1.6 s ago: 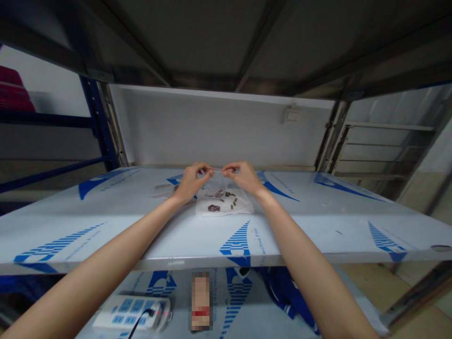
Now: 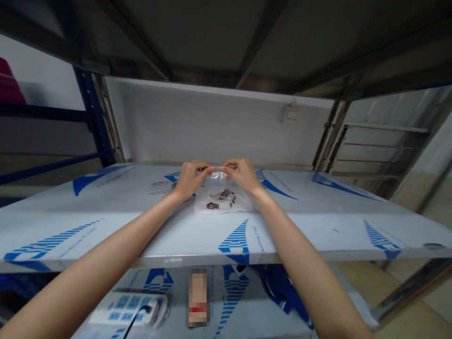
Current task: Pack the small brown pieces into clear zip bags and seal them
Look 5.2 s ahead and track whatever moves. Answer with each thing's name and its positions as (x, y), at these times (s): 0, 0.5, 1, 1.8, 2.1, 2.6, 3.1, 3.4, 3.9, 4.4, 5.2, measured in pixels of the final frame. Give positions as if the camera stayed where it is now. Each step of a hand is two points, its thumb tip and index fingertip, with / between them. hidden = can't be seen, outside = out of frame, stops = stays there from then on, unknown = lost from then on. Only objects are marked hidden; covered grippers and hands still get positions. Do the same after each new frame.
clear zip bag: (218, 185) (216, 183) (184, 185) hidden hidden hidden hidden hidden hidden hidden hidden
clear zip bag: hidden hidden (250, 186) (214, 177) (214, 179) (208, 183) (216, 182) (209, 176) (211, 180) (205, 172) (205, 179)
bunch of small reddish-brown pieces: (213, 205) (213, 205) (213, 205) (213, 205) (213, 205) (213, 205) (213, 205) (213, 205) (213, 205) (213, 205) (223, 176)
left hand: (215, 167)/(215, 173) (213, 168)/(212, 173) (197, 169)/(189, 182) (220, 183)/(219, 184) (218, 177)/(218, 182) (215, 170)/(209, 181) (215, 179)/(210, 187) (211, 176)/(211, 164) (218, 187)/(216, 163) (213, 175)/(211, 158) (216, 186)/(213, 171)
right hand: (219, 167)/(219, 171) (221, 167)/(220, 172) (250, 189)/(251, 185) (217, 172)/(213, 171) (216, 170)/(213, 168) (212, 177)/(208, 178) (223, 173)/(222, 174) (218, 174)/(217, 175) (219, 175)/(217, 178) (217, 186)/(216, 189) (221, 179)/(220, 178)

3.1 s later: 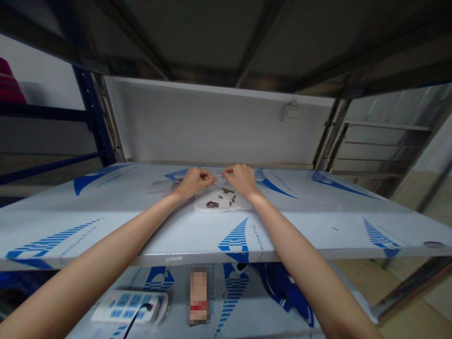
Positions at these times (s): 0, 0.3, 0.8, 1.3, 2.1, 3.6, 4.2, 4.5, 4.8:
clear zip bag: (215, 181) (208, 175) (210, 179) (204, 171) (204, 177) (205, 174) (198, 173) (204, 176) (198, 173)
bunch of small reddish-brown pieces: (213, 204) (213, 204) (213, 204) (213, 204) (222, 174) hidden hidden hidden hidden
left hand: (214, 177)/(209, 186) (210, 175)/(210, 162) (217, 185)/(215, 162) (212, 174)/(210, 157) (215, 184)/(212, 169) (216, 180)/(214, 168) (210, 174)/(207, 163) (216, 182)/(215, 169) (209, 169)/(205, 156)
right hand: (222, 172)/(221, 173) (217, 172)/(216, 174) (218, 173)/(216, 176) (216, 185)/(215, 187) (220, 178)/(219, 177) (218, 166)/(215, 166) (212, 187)/(211, 187) (213, 172)/(211, 171) (217, 166)/(213, 164)

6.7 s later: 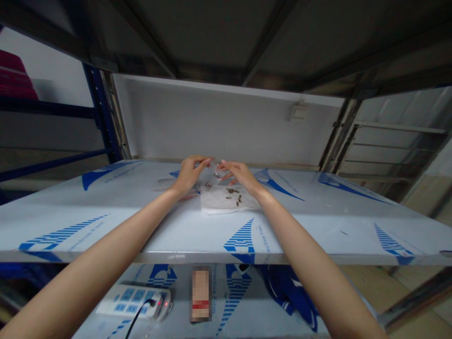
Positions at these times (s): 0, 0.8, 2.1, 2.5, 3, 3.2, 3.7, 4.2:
clear zip bag: (210, 176) (206, 176) (219, 175) (218, 179) (218, 182) (202, 165) (187, 177) hidden
clear zip bag: hidden hidden hidden hidden hidden hidden (257, 182) (231, 174)
bunch of small reddish-brown pieces: (208, 186) hidden (221, 185) (216, 188) (218, 191) (208, 173) hidden hidden
left hand: (210, 159)/(214, 161) (207, 159)/(210, 161) (211, 159)/(211, 162) (218, 164)/(217, 171) (217, 166)/(217, 170) (198, 150)/(198, 152) (194, 168)/(184, 181) (219, 175)/(219, 182)
right hand: (222, 160)/(216, 168) (215, 177)/(213, 176) (226, 163)/(228, 158) (222, 166)/(222, 164) (222, 166)/(220, 167) (238, 166)/(238, 160) (262, 183)/(259, 183) (241, 166)/(239, 163)

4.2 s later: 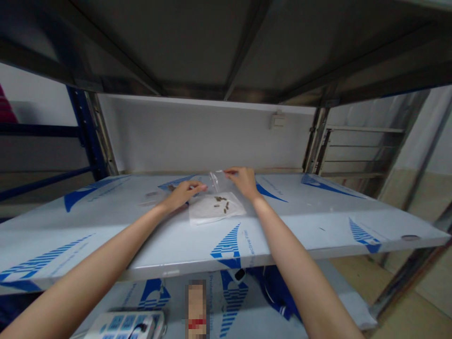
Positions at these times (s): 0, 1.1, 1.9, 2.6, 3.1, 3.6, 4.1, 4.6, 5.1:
clear zip bag: (218, 183) (205, 194) (207, 194) (207, 191) (204, 188) stops
left hand: (205, 185)/(206, 192) (208, 188)/(206, 192) (210, 198)/(213, 179) (213, 195)/(211, 175) (211, 192)/(207, 178) (209, 191)/(207, 177) (214, 194)/(210, 182) stops
right hand: (227, 174)/(225, 172) (205, 188)/(204, 191) (213, 187)/(211, 190) (213, 184)/(210, 187) (213, 187)/(213, 193) (215, 191)/(213, 191) (207, 184)/(205, 182) (226, 199)/(224, 199) (207, 183)/(206, 180)

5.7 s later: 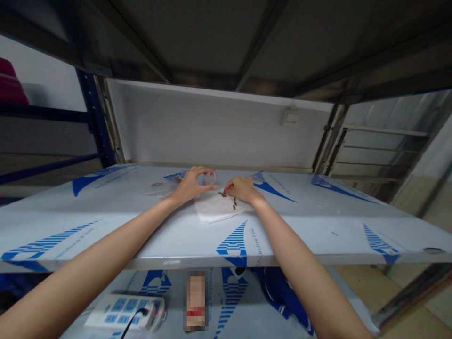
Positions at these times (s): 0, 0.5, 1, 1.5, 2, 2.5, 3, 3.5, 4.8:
left hand: (218, 186)/(215, 172) (218, 189)/(216, 175) (216, 187)/(214, 173) (217, 189)/(215, 174) (216, 187)/(214, 173) (216, 187)/(214, 173) (215, 185)/(213, 170) (205, 166)/(206, 167) (210, 173)/(207, 177)
right hand: (228, 192)/(225, 194) (215, 175)/(214, 174) (221, 192)/(219, 193) (215, 173)/(215, 171) (226, 194)/(224, 193) (222, 184)/(221, 183) (209, 176)/(209, 181) (218, 171)/(216, 171) (217, 173)/(217, 175)

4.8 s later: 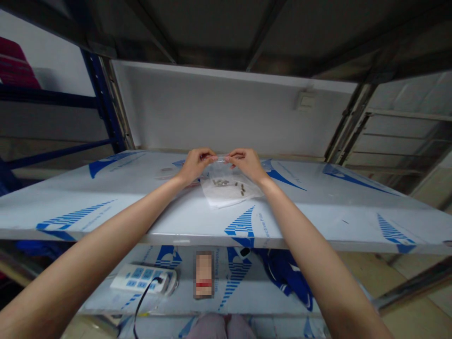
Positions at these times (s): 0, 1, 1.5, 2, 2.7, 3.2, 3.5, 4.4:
clear zip bag: (221, 171) (220, 174) (221, 170) (186, 177) stops
clear zip bag: hidden hidden hidden (263, 177) (263, 177) (260, 174) (251, 168) (219, 171)
left hand: (218, 158)/(215, 163) (219, 159)/(216, 163) (219, 154)/(212, 159) (198, 158)/(187, 159) (190, 164)/(184, 167) (195, 160)/(196, 167) (199, 150)/(203, 154) (223, 172)/(221, 172)
right hand: (225, 158)/(225, 160) (224, 159)/(226, 163) (232, 152)/(228, 153) (258, 175)/(258, 175) (256, 173)/(255, 166) (253, 173)/(256, 172) (250, 165)/(249, 165) (217, 169)/(218, 170)

